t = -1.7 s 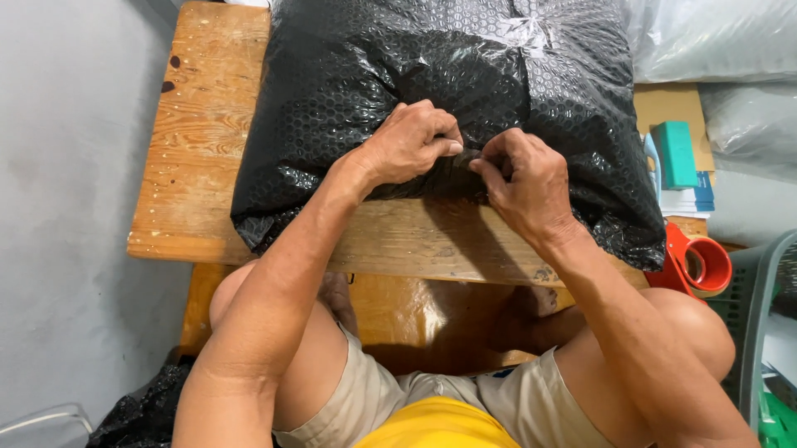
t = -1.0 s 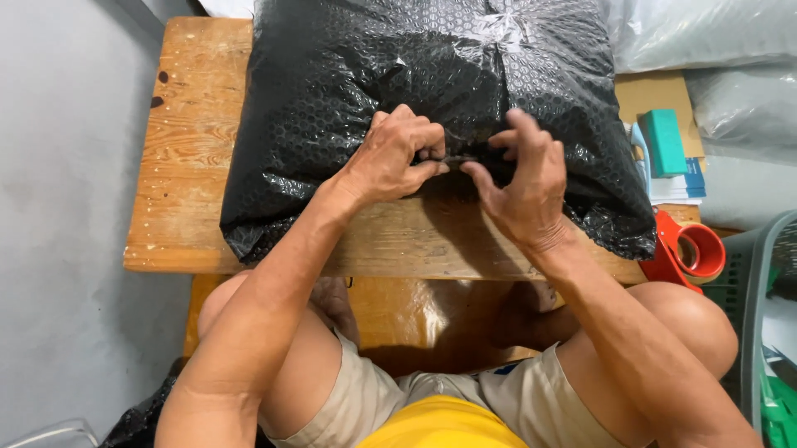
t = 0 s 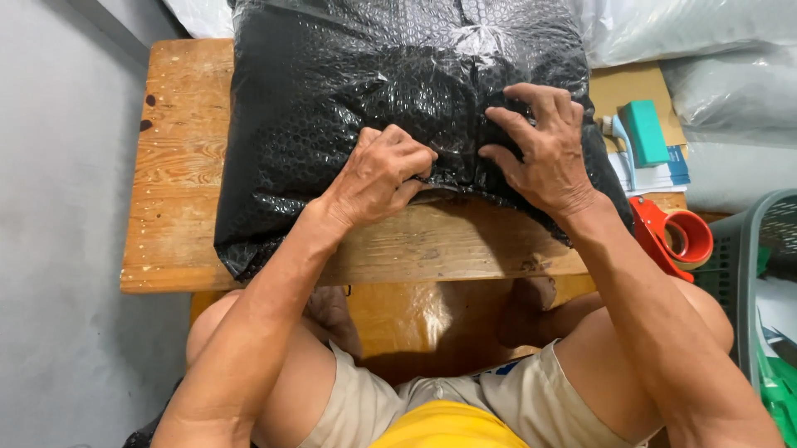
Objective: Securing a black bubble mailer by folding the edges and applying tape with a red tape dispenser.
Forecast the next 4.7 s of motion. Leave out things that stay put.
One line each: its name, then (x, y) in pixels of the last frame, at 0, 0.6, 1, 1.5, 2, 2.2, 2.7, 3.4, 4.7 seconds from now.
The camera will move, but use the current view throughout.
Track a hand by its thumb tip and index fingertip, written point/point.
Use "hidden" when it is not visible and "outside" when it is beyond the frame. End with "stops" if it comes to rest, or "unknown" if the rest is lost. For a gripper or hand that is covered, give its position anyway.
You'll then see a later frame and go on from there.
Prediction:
left hand: (416, 181)/(423, 175) (422, 201)/(427, 198) (432, 213)/(431, 211) (435, 230)/(439, 241) (426, 203)/(435, 194) (426, 196)/(428, 183) (430, 189)/(420, 175) (423, 183)/(422, 174) (404, 158)/(394, 144)
right hand: (480, 145)/(489, 111) (484, 208)/(477, 120) (473, 201)/(465, 138) (465, 200)/(464, 133) (459, 197)/(461, 142) (462, 196)/(481, 149) (471, 191)/(493, 184) (455, 224)/(492, 173) (461, 159)/(496, 162)

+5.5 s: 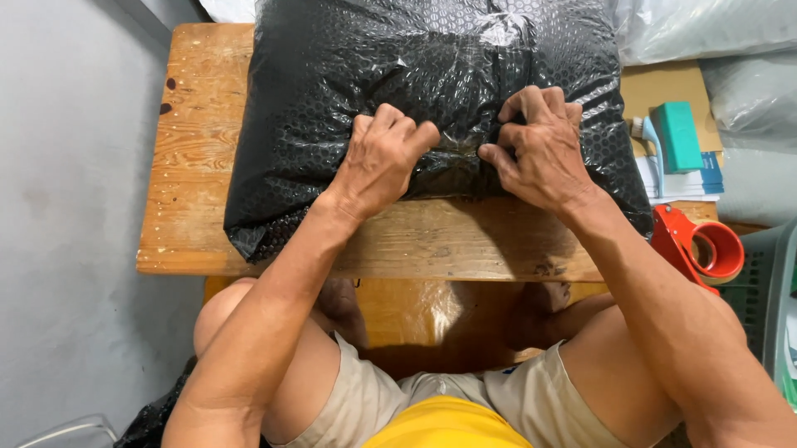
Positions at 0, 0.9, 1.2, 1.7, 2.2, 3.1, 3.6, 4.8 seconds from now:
left hand: (421, 140)/(426, 142) (450, 130)/(445, 82) (447, 135)/(406, 41) (445, 133)/(409, 48) (449, 130)/(413, 47) (449, 151)/(410, 45) (440, 132)/(408, 46) (501, 169)/(499, 167)
right hand: (482, 147)/(509, 152) (462, 151)/(508, 143) (438, 145)/(504, 64) (473, 118)/(521, 54) (450, 144)/(511, 60) (454, 156)/(501, 61) (448, 136)/(497, 63) (539, 192)/(575, 84)

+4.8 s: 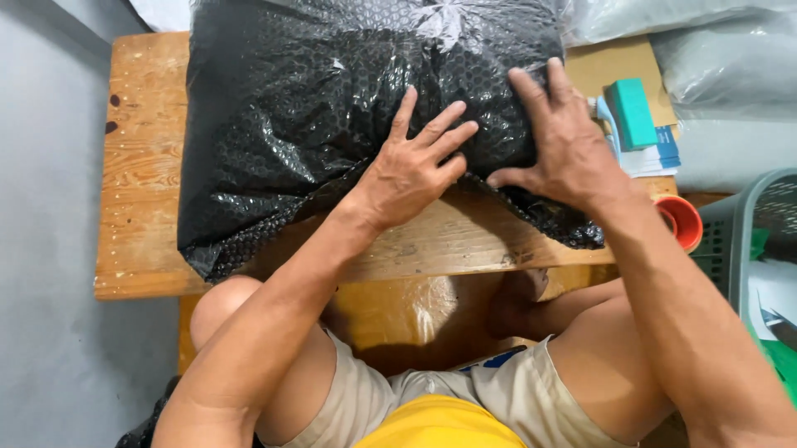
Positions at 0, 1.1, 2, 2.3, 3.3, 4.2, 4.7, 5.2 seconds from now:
left hand: (454, 166)/(451, 164) (499, 196)/(498, 197) (543, 217)/(542, 217) (549, 219)/(546, 223) (561, 212)/(560, 214) (574, 152)/(575, 148) (561, 144)/(541, 141) (561, 136)/(545, 127)
right hand: (497, 185)/(517, 72) (511, 186)/(543, 74) (548, 188)/(593, 79) (557, 181)/(579, 82) (554, 184)/(585, 95) (580, 175)/(591, 168) (587, 165)/(589, 176) (562, 163)/(579, 111)

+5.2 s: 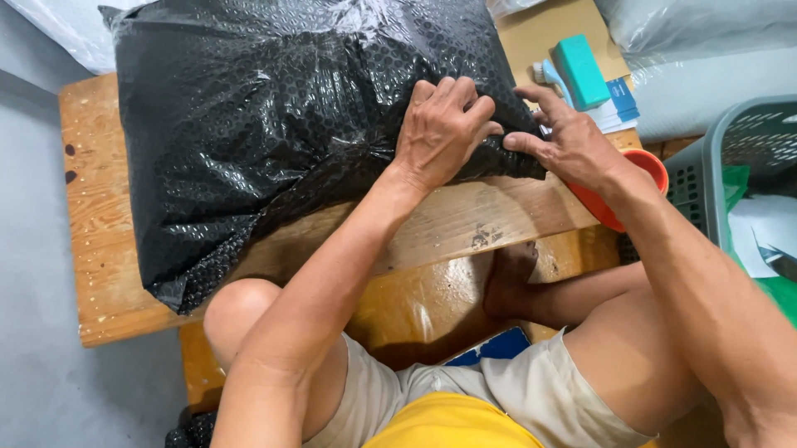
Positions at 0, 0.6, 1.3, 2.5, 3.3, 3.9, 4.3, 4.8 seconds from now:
black bubble mailer: (318, 105) (306, 106) (262, 107) (271, 116) (271, 110) (265, 107) (262, 112) (265, 106)
left hand: (499, 119)/(478, 114) (450, 154)/(423, 60) (408, 152)/(373, 84) (464, 155)/(448, 153) (430, 216)/(434, 209) (432, 227)/(429, 230) (436, 227)/(430, 233) (442, 230)/(435, 236)
right hand: (508, 146)/(517, 90) (501, 140)/(488, 114) (454, 157)/(438, 137) (471, 189)/(492, 188) (448, 184)/(457, 85) (415, 147)/(383, 106) (422, 145)/(378, 108) (416, 133)/(372, 105)

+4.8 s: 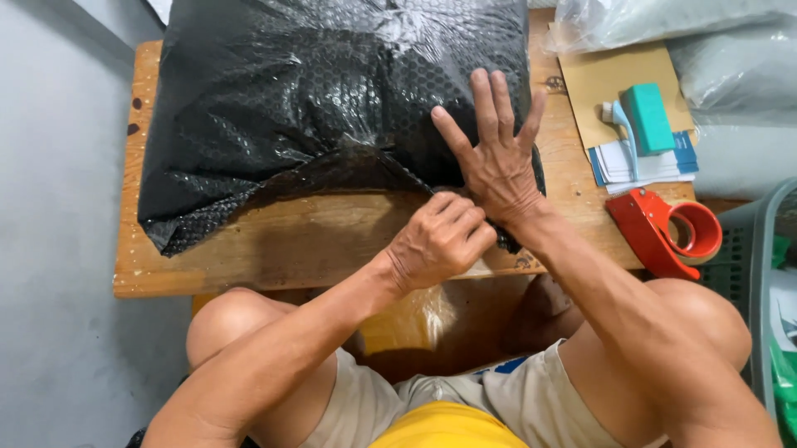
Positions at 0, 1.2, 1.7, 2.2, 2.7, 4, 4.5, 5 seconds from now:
black bubble mailer: (339, 92) (335, 93) (336, 95) (337, 91) (323, 93) (327, 105) stops
red tape dispenser: (664, 231) (664, 231) (664, 231) (664, 231) (639, 216) (490, 324) (479, 326) (472, 323)
left hand: (484, 230)/(477, 235) (520, 200)/(522, 205) (537, 162)/(521, 166) (548, 165)/(533, 144) (541, 151)/(529, 133) (471, 259)/(484, 269) (457, 252)/(469, 263) (453, 260)/(450, 240)
right hand: (468, 139)/(434, 106) (504, 186)/(539, 107) (525, 208)/(555, 179) (540, 185)/(542, 182) (606, 231)/(660, 235) (484, 337)/(475, 331) (477, 340)/(467, 332) (458, 344)/(463, 341)

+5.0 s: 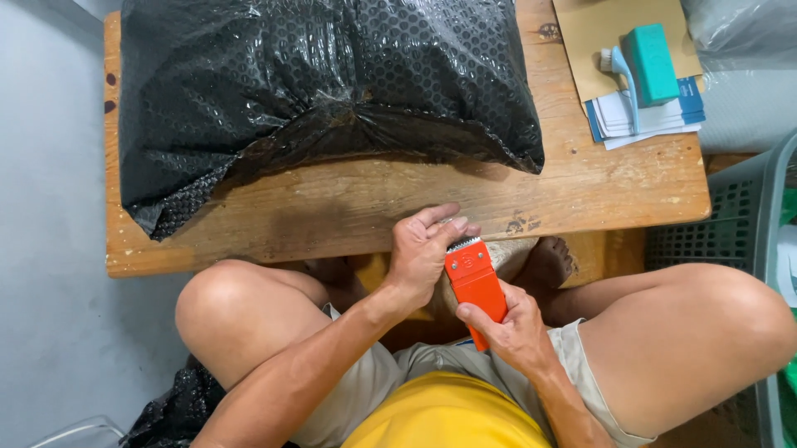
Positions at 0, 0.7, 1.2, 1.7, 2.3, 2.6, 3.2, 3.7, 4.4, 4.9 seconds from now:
red tape dispenser: (477, 290) (482, 288) (506, 310) (628, 249) (645, 181) (670, 174) stops
piece of clear tape: (461, 233) (464, 220) (495, 217) (539, 213) (518, 180) (521, 185) (564, 203) (657, 124) (562, 153) (550, 136)
left hand: (459, 227)/(457, 207) (468, 210)/(453, 179) (513, 279)/(533, 256) (540, 253)/(540, 184) (440, 177)/(512, 150) (436, 180)/(516, 150) (565, 235)/(570, 156) (530, 166)/(543, 98) (538, 138)/(525, 129) (542, 126)/(532, 132)
right hand: (464, 313)/(469, 309) (463, 306)/(466, 306) (489, 309)/(491, 315) (601, 269)/(610, 264) (614, 203)/(661, 164) (557, 219)/(531, 206) (595, 204)/(593, 205) (651, 154)/(653, 155) (560, 165)/(580, 151) (545, 159)/(561, 142)

